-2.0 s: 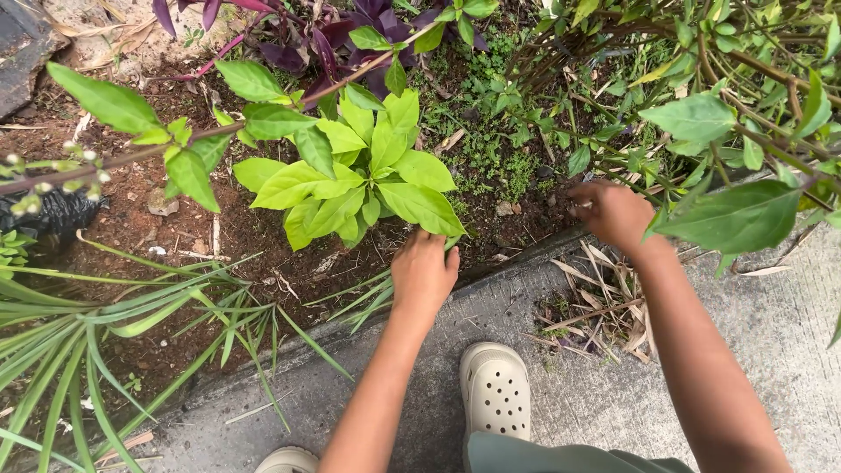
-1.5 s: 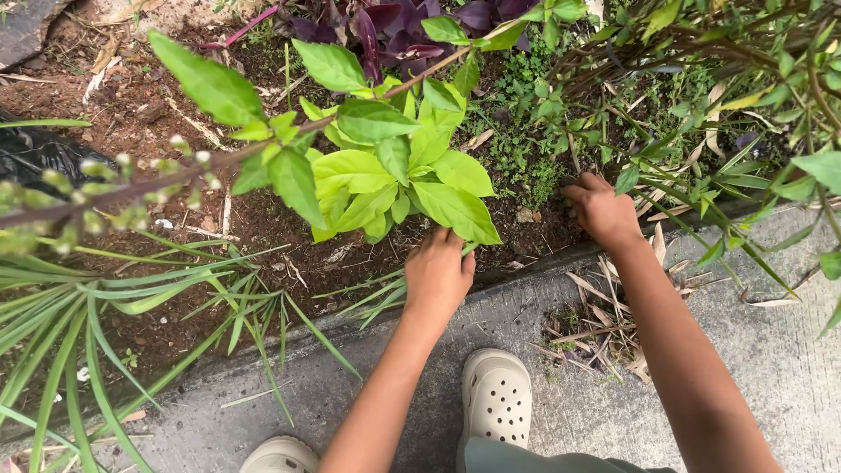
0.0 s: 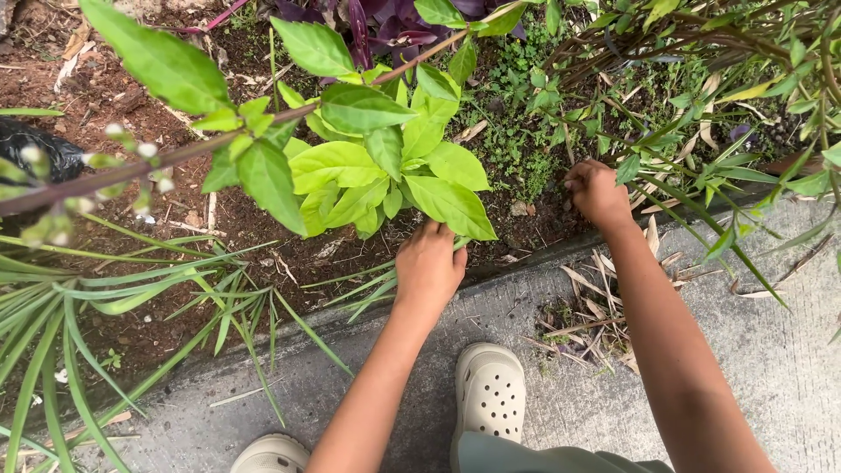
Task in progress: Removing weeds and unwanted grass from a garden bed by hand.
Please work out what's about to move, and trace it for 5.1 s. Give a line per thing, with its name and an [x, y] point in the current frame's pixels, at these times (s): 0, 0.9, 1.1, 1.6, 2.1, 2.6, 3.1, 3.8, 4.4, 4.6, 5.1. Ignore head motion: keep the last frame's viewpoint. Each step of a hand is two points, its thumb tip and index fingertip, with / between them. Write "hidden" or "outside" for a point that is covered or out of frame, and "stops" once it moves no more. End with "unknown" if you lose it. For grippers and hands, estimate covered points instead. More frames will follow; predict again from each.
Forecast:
right hand: [571, 184]/[567, 181] [583, 202]/[583, 191] [591, 202]/[594, 194] [590, 212]/[592, 205] [577, 189]/[570, 183] [576, 174]/[576, 169] [620, 254]/[624, 256] [524, 170]/[525, 152] [547, 149]/[550, 145] [514, 178]/[519, 155] [527, 164]/[525, 162]

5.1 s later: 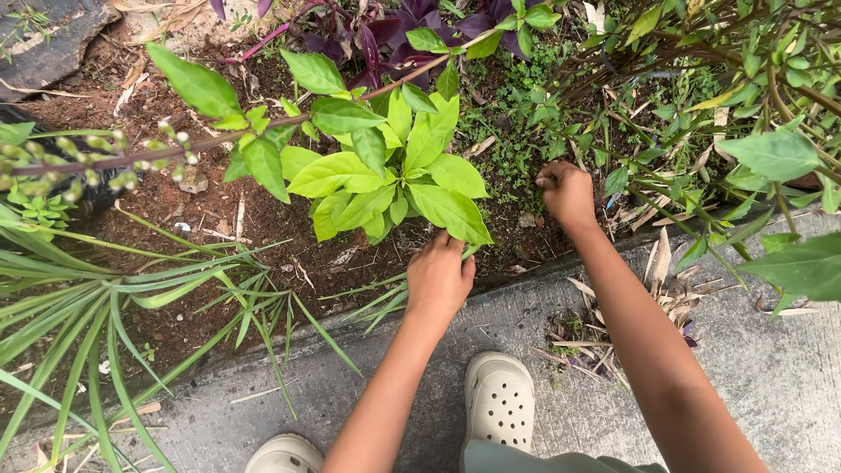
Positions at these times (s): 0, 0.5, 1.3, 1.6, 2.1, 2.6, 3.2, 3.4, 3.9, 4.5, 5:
small tan stone: [531, 219] [531, 219] [531, 219] [531, 219] [531, 219] [531, 219] [532, 221] [528, 248] stops
right hand: [542, 180]/[539, 179] [520, 194]/[533, 170] [554, 162]/[564, 155] [531, 160]/[534, 139] [565, 155]/[565, 143] [621, 329]/[608, 313] [543, 221]/[532, 204] [557, 242]/[543, 244] [530, 220]/[530, 208] [541, 200]/[540, 199] [539, 202]/[541, 199]

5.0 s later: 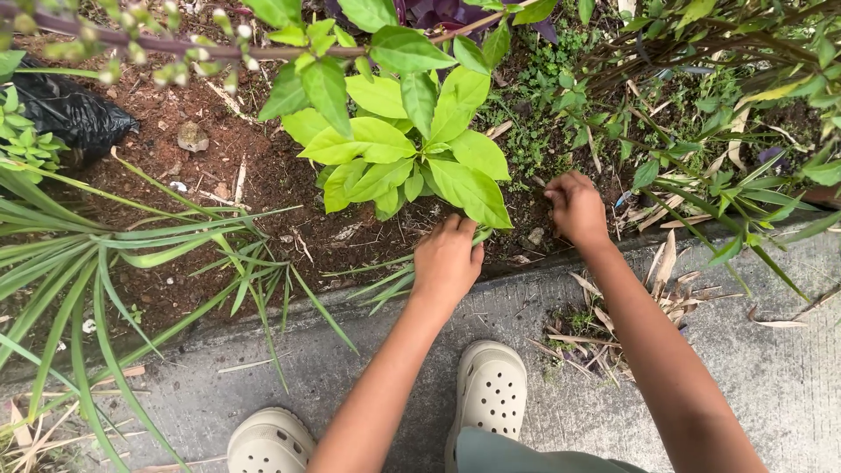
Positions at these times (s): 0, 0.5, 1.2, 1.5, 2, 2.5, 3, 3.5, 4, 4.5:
right hand: [549, 192]/[551, 189] [573, 170]/[575, 166] [576, 199]/[558, 187] [577, 189]/[571, 184] [582, 157]/[585, 154] [557, 177]/[562, 153] [568, 177]/[565, 169] [574, 179]/[578, 166] [569, 187]/[565, 177] [594, 172]/[598, 162]

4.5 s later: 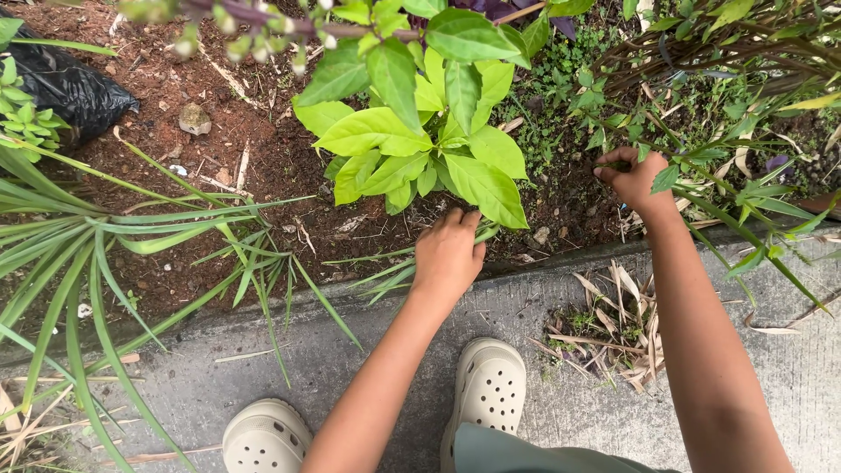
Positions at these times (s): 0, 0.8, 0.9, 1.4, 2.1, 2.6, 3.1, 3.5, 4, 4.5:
right hand: [597, 172]/[601, 162] [583, 178]/[578, 164] [578, 186]/[567, 176] [571, 194]/[571, 188] [580, 202]/[580, 195] [607, 205]/[612, 196] [597, 166]/[609, 155] [599, 155]/[598, 142] [612, 148]/[619, 144] [611, 206]/[608, 201]

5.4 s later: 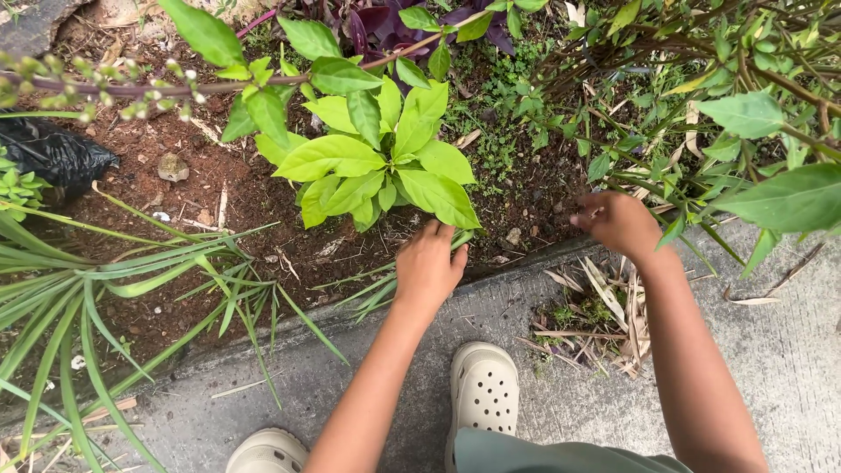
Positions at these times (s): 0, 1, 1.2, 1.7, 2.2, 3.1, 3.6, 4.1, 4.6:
right hand: [573, 226]/[582, 206] [549, 120]/[550, 117] [549, 129]/[554, 128] [553, 140]/[558, 136] [545, 157]/[551, 125] [575, 182]/[580, 176] [599, 321]/[582, 296] [518, 183]/[515, 162] [552, 139]/[562, 131]

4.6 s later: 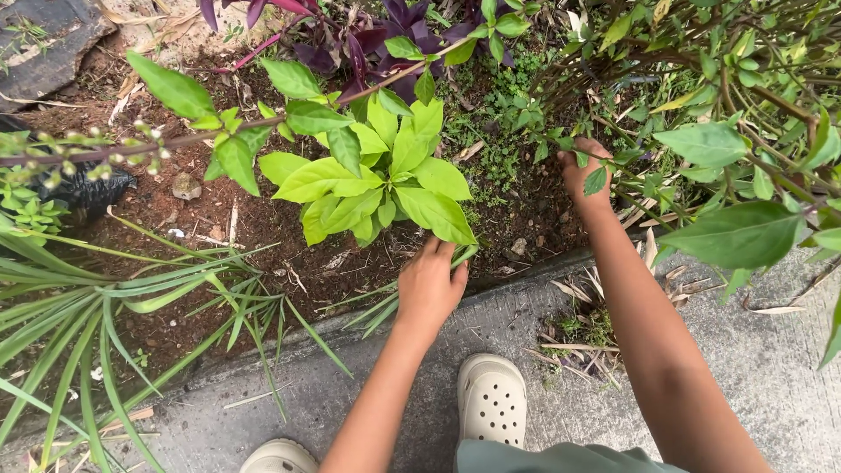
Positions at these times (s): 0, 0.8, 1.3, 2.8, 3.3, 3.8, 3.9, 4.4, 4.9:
tuft of long narrow green leaves: [386, 304] [383, 305] [382, 304] [385, 312] [431, 261] [414, 255] [407, 256] [395, 295] [392, 298]
handful of small weeds with a grass blade: hidden hidden hidden [511, 178] [575, 288] [569, 318] stops
left hand: [460, 266]/[452, 243] [458, 268]/[448, 241] [460, 264]/[449, 240] [458, 280]/[443, 240] [537, 293]/[535, 280] [464, 238]/[458, 221] [459, 249]/[461, 226] [460, 282]/[454, 239] [457, 279]/[452, 240]
right hand: [561, 149]/[572, 141] [531, 163]/[535, 146] [573, 182]/[572, 175] [526, 170]/[523, 172] [587, 299]/[574, 286] [530, 207]/[521, 197] [527, 211]/[518, 198] [514, 203]/[509, 193] [509, 193]/[506, 189]

